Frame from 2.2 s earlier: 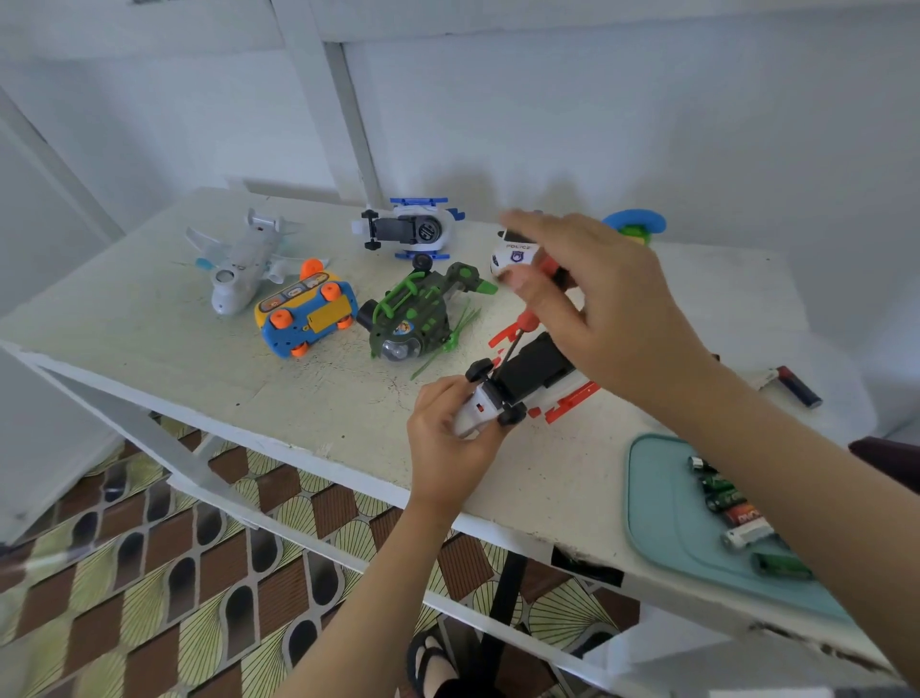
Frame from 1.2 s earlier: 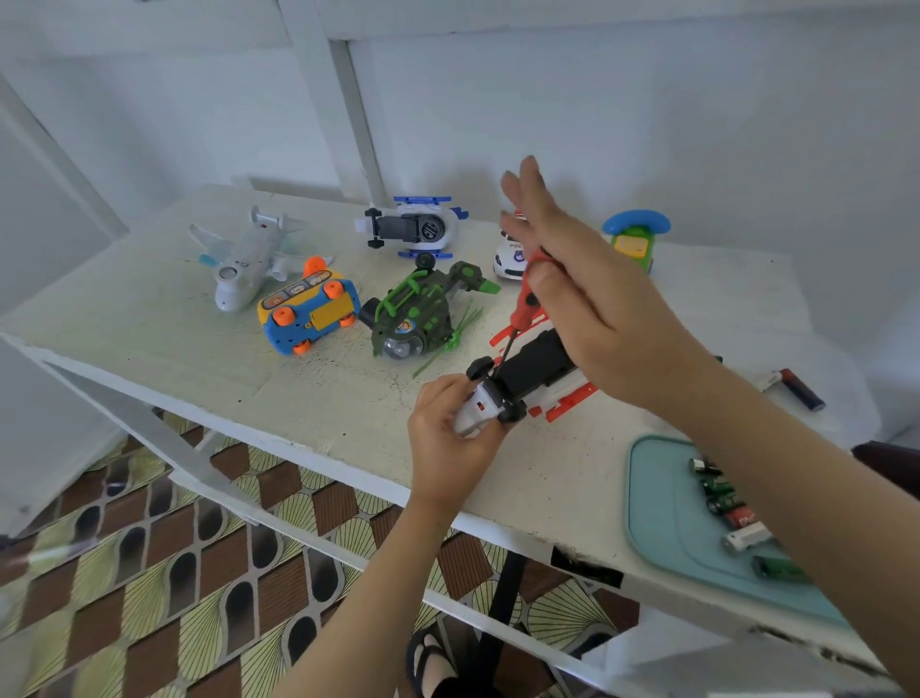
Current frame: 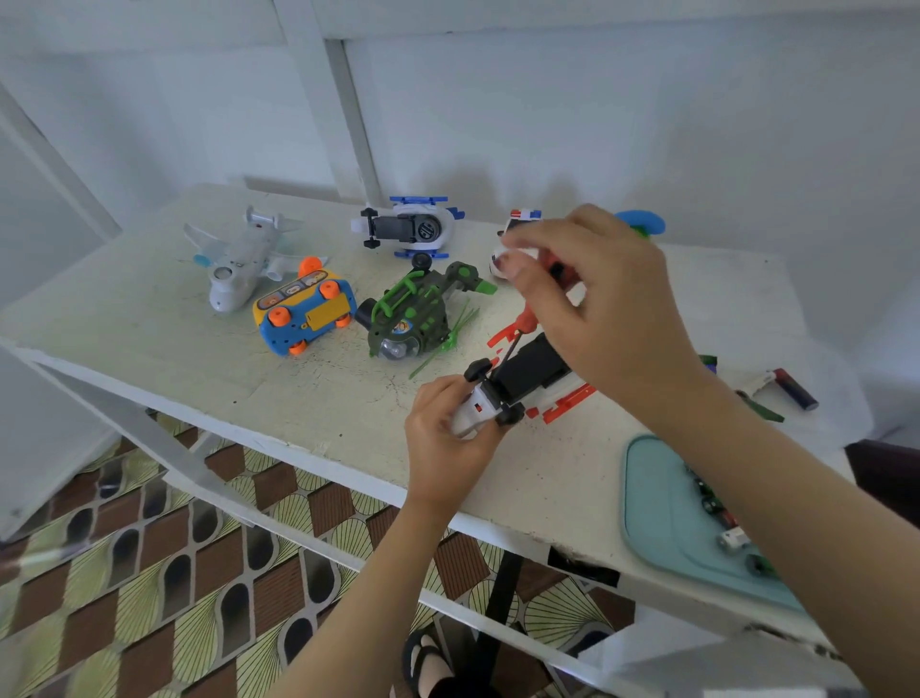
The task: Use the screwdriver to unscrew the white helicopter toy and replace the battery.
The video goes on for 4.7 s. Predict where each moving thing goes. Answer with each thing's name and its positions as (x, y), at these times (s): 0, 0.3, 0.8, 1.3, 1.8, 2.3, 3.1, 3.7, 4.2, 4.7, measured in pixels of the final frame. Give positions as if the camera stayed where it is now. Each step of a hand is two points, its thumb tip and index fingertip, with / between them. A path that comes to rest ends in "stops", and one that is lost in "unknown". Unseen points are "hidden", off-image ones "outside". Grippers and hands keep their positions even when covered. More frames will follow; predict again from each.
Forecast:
red-handled screwdriver: (528, 318) (517, 312) (522, 320) (509, 320) (518, 310) (523, 311) (527, 325) (526, 320) (507, 324) (518, 325)
left hand: (509, 406)/(483, 400) (511, 407)/(483, 399) (512, 407)/(486, 395) (517, 410)/(479, 349) stops
right hand: (511, 246)/(504, 218) (498, 260)/(481, 202) (514, 250)/(489, 206) (498, 253)/(488, 195) (537, 235)/(510, 202) (536, 252)/(496, 208) (505, 275)/(491, 225) (535, 269)/(495, 208) (515, 274)/(481, 208) (516, 276)/(496, 211)

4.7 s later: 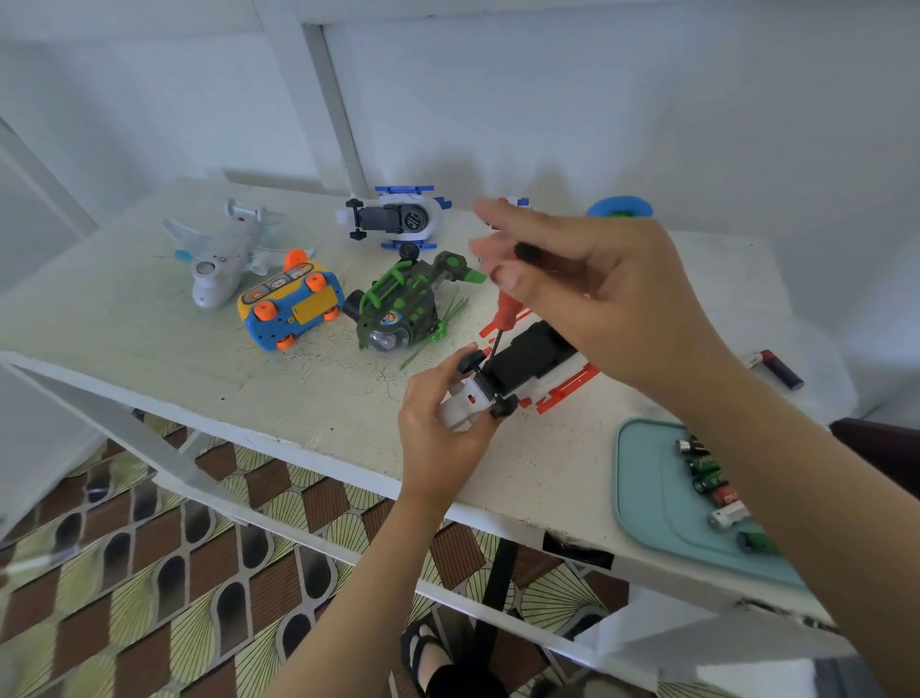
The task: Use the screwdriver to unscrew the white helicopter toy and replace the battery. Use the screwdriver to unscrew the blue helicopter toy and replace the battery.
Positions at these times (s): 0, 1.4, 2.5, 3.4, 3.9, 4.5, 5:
white and red toy helicopter: (519, 363) (516, 353) (503, 344) (428, 200) (435, 135) (451, 166) (434, 185)
white and blue toy helicopter: (394, 219) (394, 219) (394, 219) (394, 219) (394, 219) (398, 209) (314, 118)
red-handled screwdriver: (507, 307) (594, 375) (649, 483) (649, 476) stops
left hand: (505, 396)/(472, 344) (504, 397)/(466, 346) (501, 386)/(470, 360) (336, 160)/(368, 190) (354, 138)/(359, 139) (383, 230)/(374, 216) (331, 137)/(320, 155)
right hand: (504, 260)/(482, 194) (612, 372)/(619, 382) (639, 443)/(664, 422) (465, 198)/(481, 153) (417, 161)/(455, 150) (434, 152)/(458, 185) (407, 169)/(451, 181)

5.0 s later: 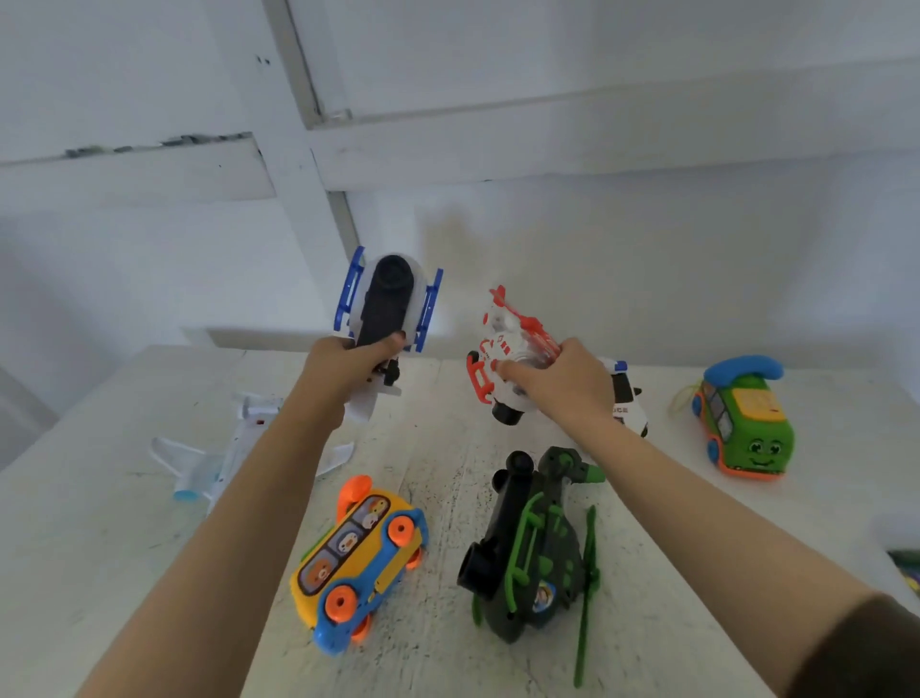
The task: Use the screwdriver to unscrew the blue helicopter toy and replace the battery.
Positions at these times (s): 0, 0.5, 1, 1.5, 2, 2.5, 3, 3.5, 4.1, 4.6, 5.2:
white and red toy helicopter: (512, 357) (494, 379) (480, 391) (483, 384) stops
white and blue toy helicopter: (385, 317) (363, 352) (346, 350) (360, 355) (661, 492) (823, 652) (801, 662) (847, 684) outside (851, 693) outside
left hand: (401, 331)/(387, 353) (381, 388)/(374, 389) (366, 386)/(363, 391) (379, 385)/(380, 414) (694, 542)/(631, 569) outside outside/(735, 688) outside outside/(746, 654) outside/(739, 651) outside/(745, 652)
right hand: (497, 356)/(543, 358) (480, 392)/(525, 368) (485, 400)/(506, 419) (508, 377)/(513, 363) (668, 496)/(659, 397) (797, 605)/(758, 582) outside outside outside outside outside

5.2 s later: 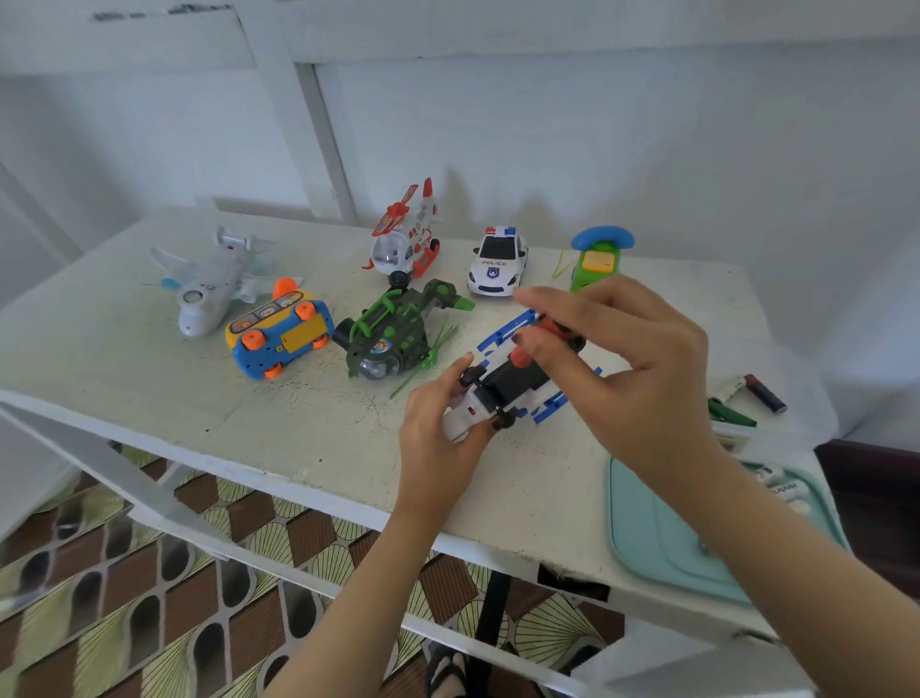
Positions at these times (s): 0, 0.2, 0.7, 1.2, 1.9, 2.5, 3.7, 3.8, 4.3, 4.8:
red-handled screwdriver: (529, 348) (535, 331) (526, 329) (525, 321) (517, 306) (509, 322) (500, 319) (500, 323) (506, 321) (531, 326)
right hand: (533, 318)/(529, 277) (554, 310)/(540, 255) (546, 281)/(537, 243) (536, 271)/(519, 231) (501, 279)/(502, 245) (497, 266)/(495, 251) (505, 264)/(482, 242) (484, 270)/(480, 244) (509, 264)/(495, 233) (537, 306)/(522, 268)

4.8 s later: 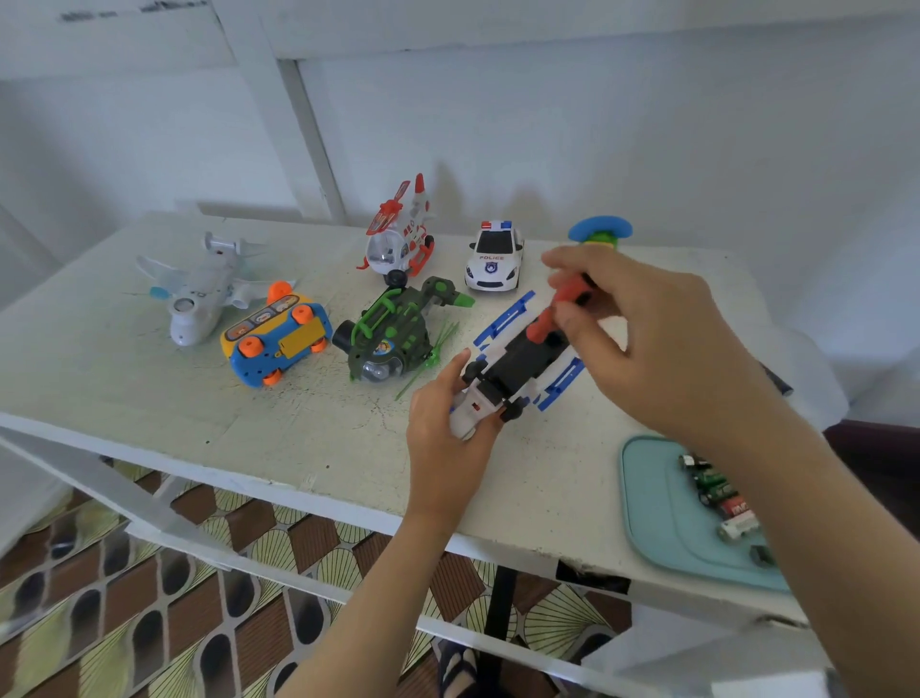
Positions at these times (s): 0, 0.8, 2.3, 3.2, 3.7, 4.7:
white and blue toy helicopter: (515, 366) (505, 352) stops
red-handled screwdriver: (548, 321) (571, 415) (564, 411) (570, 337) (549, 326) (537, 306)
left hand: (505, 404)/(466, 349) (496, 398)/(449, 350) (491, 402)/(459, 367) stops
right hand: (552, 300)/(533, 262) (558, 419)/(540, 405) (571, 406)/(543, 406) (579, 317)/(585, 294) (538, 322)/(554, 272) (557, 255)/(551, 228)

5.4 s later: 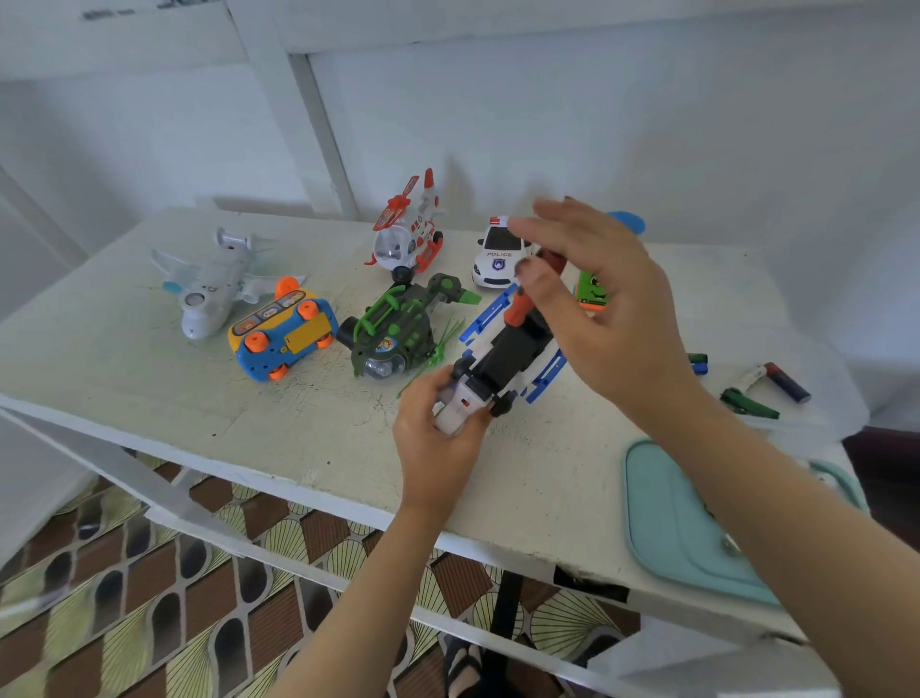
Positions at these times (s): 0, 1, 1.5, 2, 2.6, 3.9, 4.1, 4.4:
red-handled screwdriver: (523, 304) (511, 302) (509, 303) (508, 303) (551, 329) (626, 354) (606, 367) (615, 362)
right hand: (533, 250)/(510, 219) (510, 245)/(496, 211) (498, 241)/(490, 212) (487, 242)/(487, 201) (544, 331)/(540, 312) (616, 359)/(624, 363) (600, 371)/(603, 373) (609, 361)/(612, 365)

